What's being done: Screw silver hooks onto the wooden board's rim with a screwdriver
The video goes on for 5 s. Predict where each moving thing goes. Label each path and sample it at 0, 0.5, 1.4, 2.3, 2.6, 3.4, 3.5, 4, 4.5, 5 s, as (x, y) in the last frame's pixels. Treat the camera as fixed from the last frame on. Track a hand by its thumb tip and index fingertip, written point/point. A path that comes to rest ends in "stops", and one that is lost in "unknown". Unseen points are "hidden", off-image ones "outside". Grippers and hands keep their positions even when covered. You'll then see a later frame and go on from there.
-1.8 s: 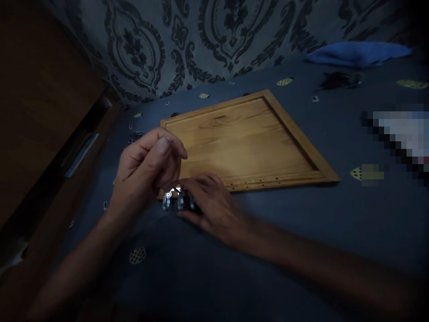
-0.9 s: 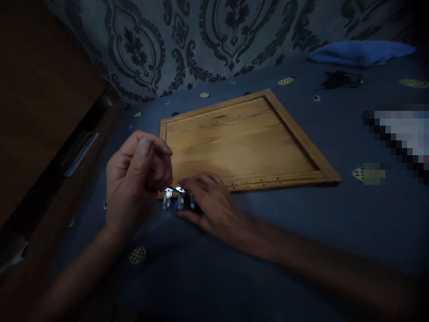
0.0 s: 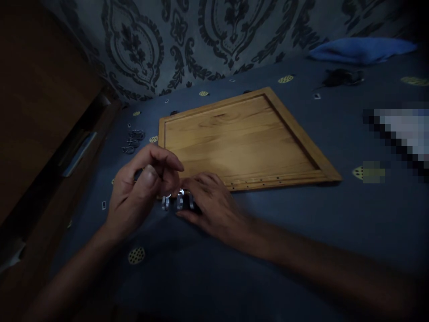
yellow-handled screwdriver: (149, 177) (147, 178) (142, 183) hidden hidden (155, 174) (145, 173) (125, 175) (134, 167) (173, 163)
left hand: (158, 168)/(180, 168) (158, 154)/(158, 181) (143, 155)/(150, 181) (149, 154)/(161, 182) (159, 157)/(167, 182) (138, 141)/(151, 173) (112, 126)/(129, 163) (94, 142)/(117, 164) (122, 142)/(123, 159) (162, 164)/(164, 157)
right hand: (176, 212)/(177, 193) (176, 213)/(178, 193) (176, 211)/(176, 193) (208, 205)/(201, 202) (201, 214)/(201, 219) (204, 215)/(199, 220) (207, 208)/(203, 213) (190, 215)/(188, 179) (200, 204)/(191, 180) (201, 200)/(194, 179)

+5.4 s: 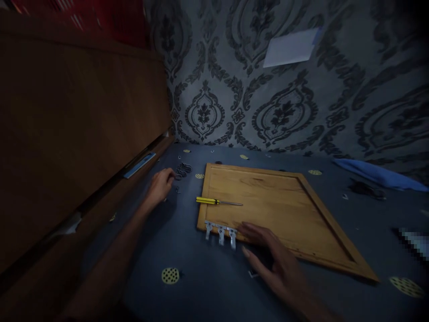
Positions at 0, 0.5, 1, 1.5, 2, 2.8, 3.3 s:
silver metal hook: hidden hidden hidden (171, 171) (174, 177) (202, 193) (225, 208)
right hand: (246, 245)/(243, 226) (248, 245)/(243, 228) (248, 244)/(242, 230) (249, 245)/(241, 230) (263, 238)/(255, 228) (263, 242)/(253, 234) (248, 235)/(241, 220)

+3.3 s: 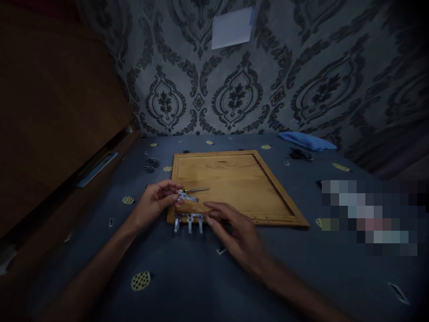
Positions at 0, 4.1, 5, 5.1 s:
silver metal hook: (188, 197) (210, 217) (212, 229) (213, 228)
left hand: (183, 197)/(182, 189) (206, 207)/(198, 205) (213, 228)/(209, 219) (214, 226)/(213, 218)
right hand: (209, 217)/(202, 204) (226, 229)/(219, 218) (224, 243)/(220, 239) (219, 243)/(220, 240)

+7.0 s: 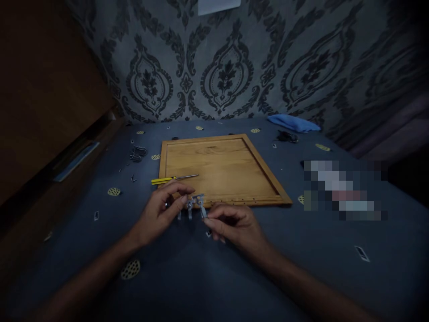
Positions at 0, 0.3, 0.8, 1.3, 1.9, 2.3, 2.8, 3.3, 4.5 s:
left hand: (188, 195)/(194, 193) (184, 195)/(198, 195) (189, 201)/(198, 197) (195, 205)/(199, 194) (205, 223)/(202, 199) (200, 223)/(201, 206) (205, 214)/(205, 199) (202, 218)/(202, 205) (204, 220)/(199, 207)
right hand: (201, 222)/(205, 226) (202, 220)/(204, 223) (203, 220)/(204, 221) (203, 219)/(201, 218) (201, 221)/(202, 226) (199, 225)/(201, 233) (222, 197)/(217, 201) (212, 211)/(200, 205) (212, 214)/(196, 203)

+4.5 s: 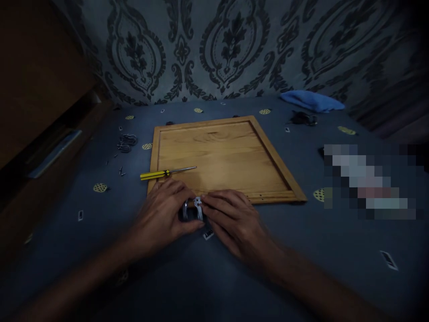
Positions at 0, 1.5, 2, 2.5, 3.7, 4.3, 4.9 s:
right hand: (209, 215)/(190, 204) (209, 218)/(196, 211) (207, 218)/(195, 212) (208, 218)/(196, 211) (216, 215)/(205, 213) (210, 218)/(199, 216) (209, 217)/(199, 218)

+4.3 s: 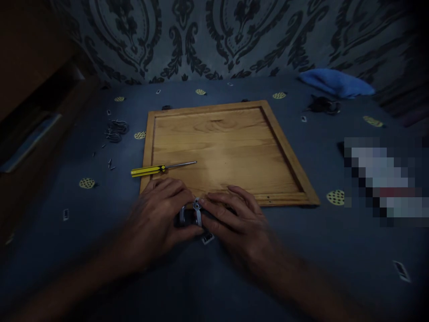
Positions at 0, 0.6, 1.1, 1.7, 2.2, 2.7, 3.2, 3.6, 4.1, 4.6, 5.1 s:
left hand: (201, 224)/(197, 208) (202, 224)/(197, 209) (200, 226)/(194, 208) (199, 224)/(196, 207) (199, 224)/(194, 208) (199, 230)/(189, 202) (199, 226)/(192, 205) (199, 226)/(192, 207) (200, 225)/(193, 207) (157, 188)/(157, 179) (93, 151)/(89, 144)
right hand: (211, 225)/(198, 220) (208, 223)/(197, 222) (210, 219)/(192, 212) (206, 220)/(192, 214) (207, 220)/(191, 215) (207, 222)/(190, 217) (207, 222)/(190, 216) (211, 223)/(190, 214) (209, 222)/(191, 215) (216, 220)/(187, 213) (217, 220)/(188, 214)

